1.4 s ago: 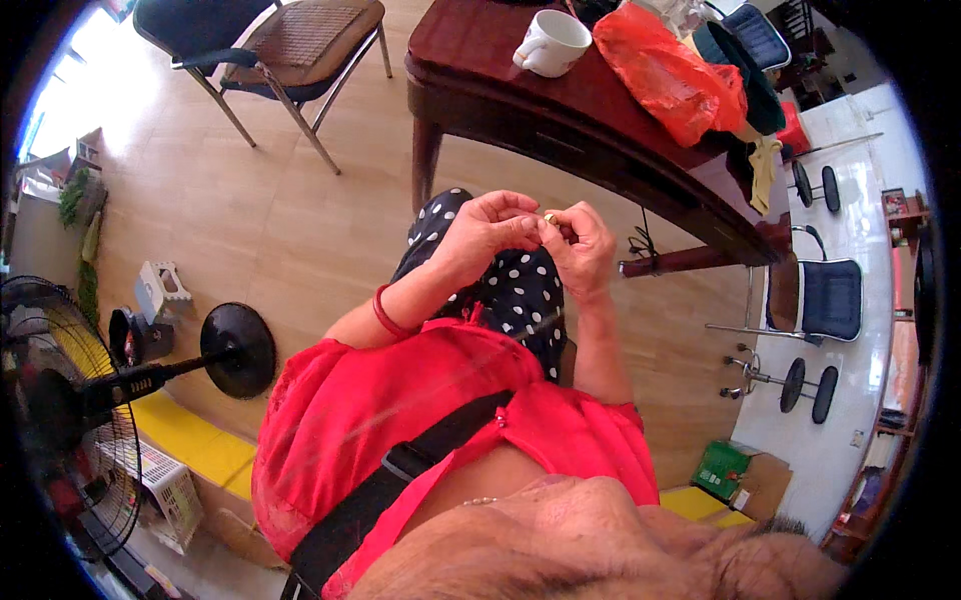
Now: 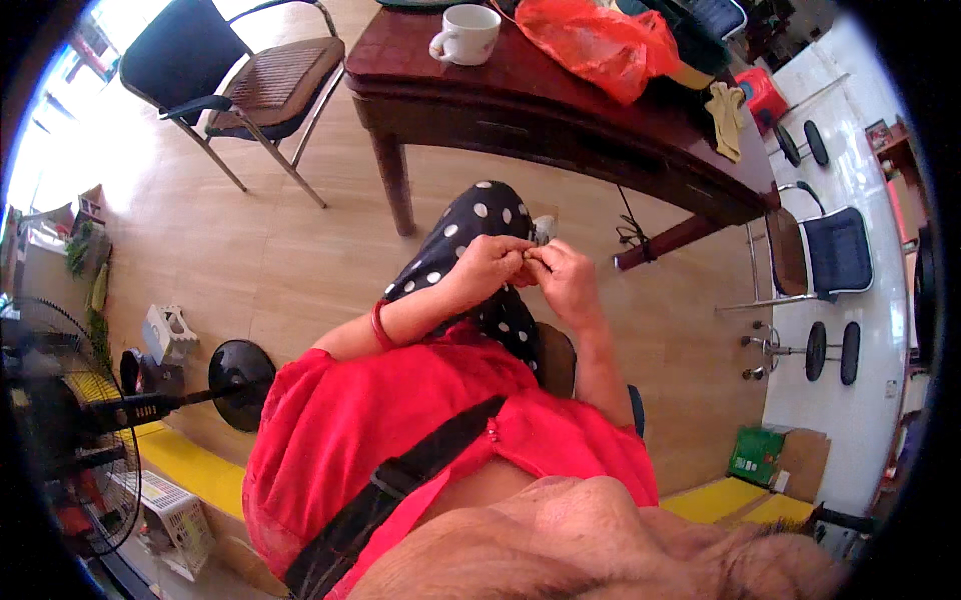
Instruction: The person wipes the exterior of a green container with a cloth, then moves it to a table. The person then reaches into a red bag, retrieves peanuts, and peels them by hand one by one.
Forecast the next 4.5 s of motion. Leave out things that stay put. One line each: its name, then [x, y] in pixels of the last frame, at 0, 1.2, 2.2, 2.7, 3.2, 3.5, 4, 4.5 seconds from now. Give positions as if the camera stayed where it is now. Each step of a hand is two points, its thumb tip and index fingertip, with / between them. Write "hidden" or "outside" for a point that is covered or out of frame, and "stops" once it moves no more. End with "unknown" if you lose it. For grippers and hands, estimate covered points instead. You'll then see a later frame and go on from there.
peanut in its shell: [527, 253] [517, 194] hidden hidden hidden hidden hidden hidden
left hand: [521, 253]/[537, 250] [503, 192]/[516, 196] [475, 202]/[487, 204] [397, 121]/[411, 116] [480, 31]/[488, 26] [483, 37]/[483, 32] [374, 108]/[370, 109] [240, 347]/[238, 353]
right hand: [532, 262]/[534, 255] [525, 202]/[521, 189] [504, 175]/[502, 166] [528, 145]/[525, 137] [547, 56]/[546, 50] [546, 54]/[543, 48] [552, 57]/[550, 52] [566, 60]/[554, 48]

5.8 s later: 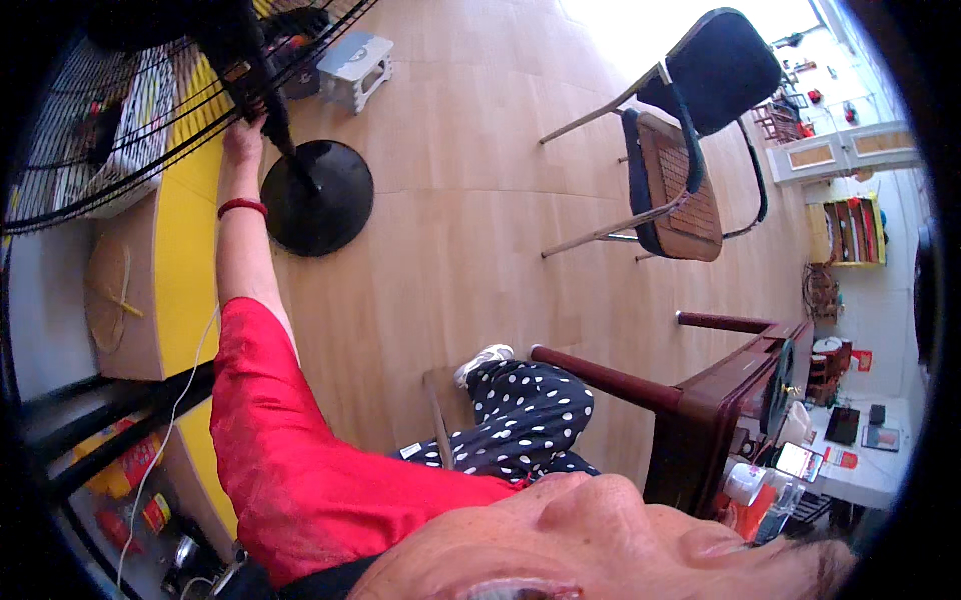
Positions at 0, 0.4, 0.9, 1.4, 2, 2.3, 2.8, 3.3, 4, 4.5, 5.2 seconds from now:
red plastic bag: [755, 510] [755, 510] [755, 510] [755, 510] [755, 510] [755, 510] [755, 510] [731, 513] [724, 521] stops
left hand: [263, 113]/[248, 114] [270, 116]/[248, 119] [489, 307]/[491, 295] [535, 411]/[535, 402] [564, 460]/[561, 455] [583, 424]/[578, 418] [592, 451]/[601, 444] [641, 527]/[649, 525] [685, 528]/[691, 530] [692, 531]/[702, 534] [680, 529]/[690, 532]
right hand: [731, 508]/[735, 502] [727, 509]/[730, 505] [734, 486]/[738, 482] [728, 482]/[729, 479] [729, 483]/[731, 479] [724, 485]/[729, 480] [720, 491]/[729, 486] [703, 532]/[702, 528] [724, 542]/[725, 535] [699, 525]/[717, 511] [719, 529]/[724, 521]

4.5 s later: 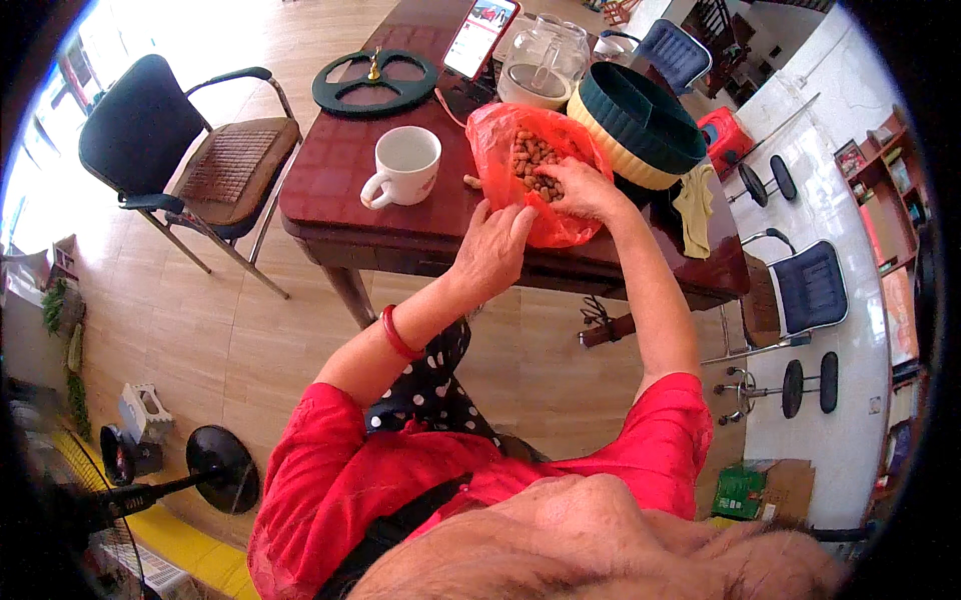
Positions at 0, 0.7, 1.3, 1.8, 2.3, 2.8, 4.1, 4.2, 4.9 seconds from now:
peanut in its shell: hidden hidden [582, 204] [470, 302] [435, 342] [418, 349] [425, 351] [427, 355] [425, 362]
peanut in its shell: hidden hidden hidden [469, 315] [436, 353] hidden hidden hidden hidden
peanut in its shell: hidden hidden hidden [473, 325] [439, 362] hidden hidden hidden hidden
left hand: [517, 238]/[531, 220] [511, 254]/[529, 235] [499, 279]/[513, 265] [427, 328]/[424, 320] [426, 349]/[421, 341] [411, 361]/[409, 361] [415, 367]/[422, 348] [417, 368]/[423, 350] [414, 365]/[418, 360]
right hand: [549, 205]/[540, 171] [572, 170]/[566, 158] [580, 168]/[567, 161] [495, 286]/[464, 280] [450, 322]/[419, 324] [438, 351]/[424, 348] [428, 364]/[424, 356] [427, 364]/[424, 357] [419, 371]/[418, 366]

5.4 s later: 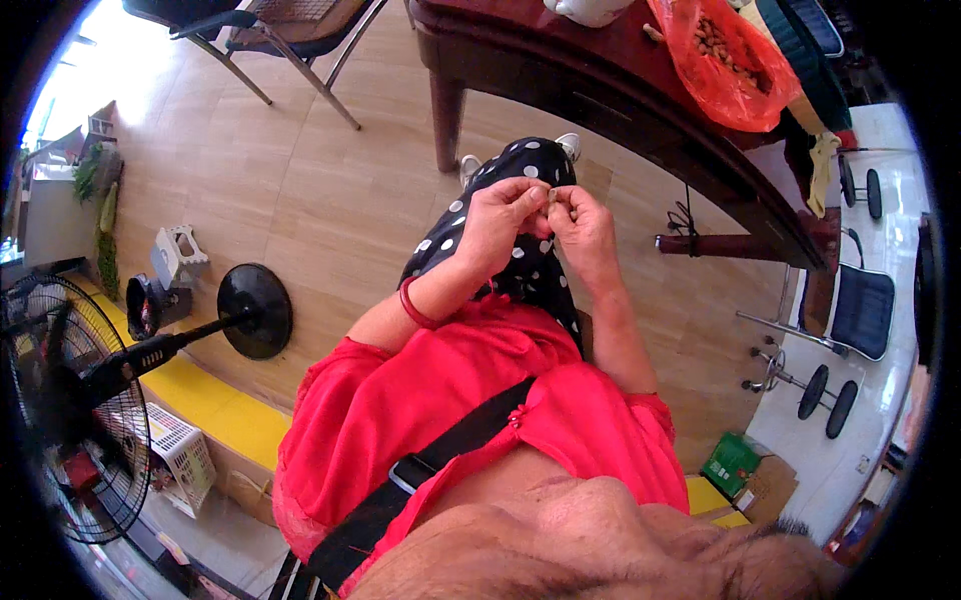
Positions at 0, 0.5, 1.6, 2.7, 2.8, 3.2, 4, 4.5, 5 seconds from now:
peanut in its shell: [551, 195] [543, 193] [635, 69] [642, 33] [641, 29] [642, 42] stops
peanut in its shell: hidden hidden hidden hidden hidden hidden [556, 172] [547, 185] [548, 195]
left hand: [538, 188]/[549, 192] [526, 179]/[545, 179] [516, 140]/[533, 126] outside outside [556, 94]/[562, 92] [531, 191]/[531, 178] [543, 192]/[542, 188] [543, 205]/[537, 187]
right hand: [551, 201]/[548, 202] [555, 207]/[551, 195] [623, 75]/[631, 81] [635, 35]/[643, 35] [632, 36]/[641, 37] [639, 30]/[638, 34] [596, 147]/[555, 135] [578, 169]/[551, 163] [548, 198]/[550, 192]

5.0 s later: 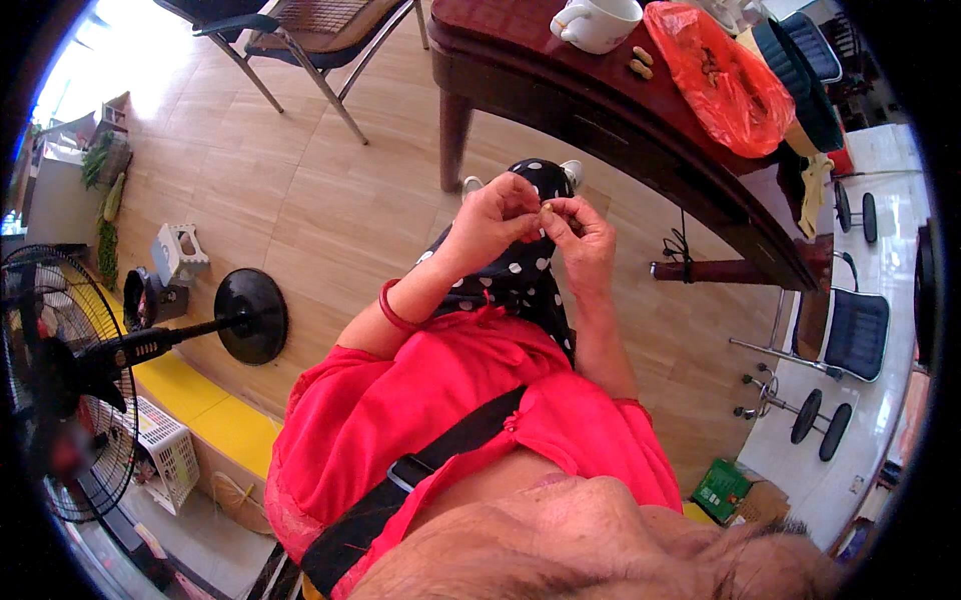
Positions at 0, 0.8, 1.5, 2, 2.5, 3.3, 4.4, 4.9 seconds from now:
peanut in its shell: [545, 211] [555, 220] [552, 215] [556, 213] [550, 222] [647, 78] [655, 82] [655, 82]
left hand: [540, 220]/[535, 203] [548, 228]/[556, 211] [542, 207]/[551, 208] [543, 212]/[554, 209] [536, 212]/[553, 207] [551, 50]/[567, 40] [604, 202]/[599, 189] [583, 193]/[590, 205]
right hand: [545, 214]/[547, 209] [558, 226]/[553, 222] [556, 219]/[551, 215] [561, 220]/[560, 211] [554, 229]/[554, 217] [647, 80]/[652, 84] [666, 190]/[615, 150] [595, 210]/[595, 193]

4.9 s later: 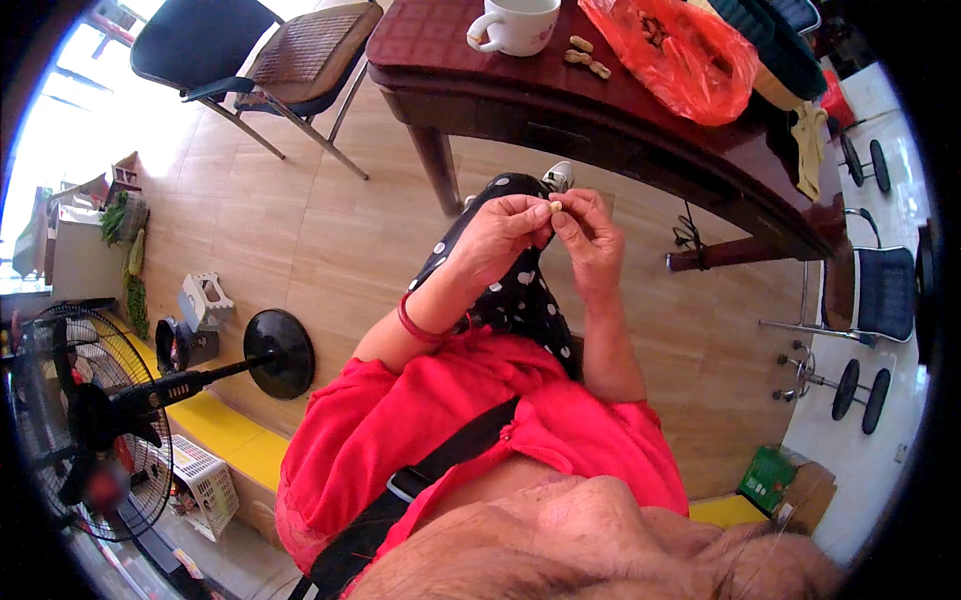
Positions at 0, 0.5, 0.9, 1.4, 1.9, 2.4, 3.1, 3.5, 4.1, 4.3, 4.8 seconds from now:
peanut in its shell: [556, 206] [561, 212] [558, 226] [555, 233] [554, 230] [556, 232] [617, 69] stops
left hand: [541, 202]/[552, 213] [545, 210]/[553, 222] [546, 218]/[553, 237] [549, 232]/[551, 245] [541, 223]/[558, 233] [542, 224]/[561, 236] [504, 107]/[523, 77] outside [538, 55]/[545, 45] [514, 142]/[518, 135] [478, 199]/[480, 195]
right hand: [556, 217]/[555, 199] [555, 223]/[563, 211] [559, 231]/[568, 230] [558, 239]/[564, 234] [557, 238]/[561, 227] [557, 241]/[558, 229] [611, 69]/[619, 69] [643, 20]/[635, 14] [647, 35]/[640, 20] [652, 35]/[647, 23] [656, 29]/[648, 25]

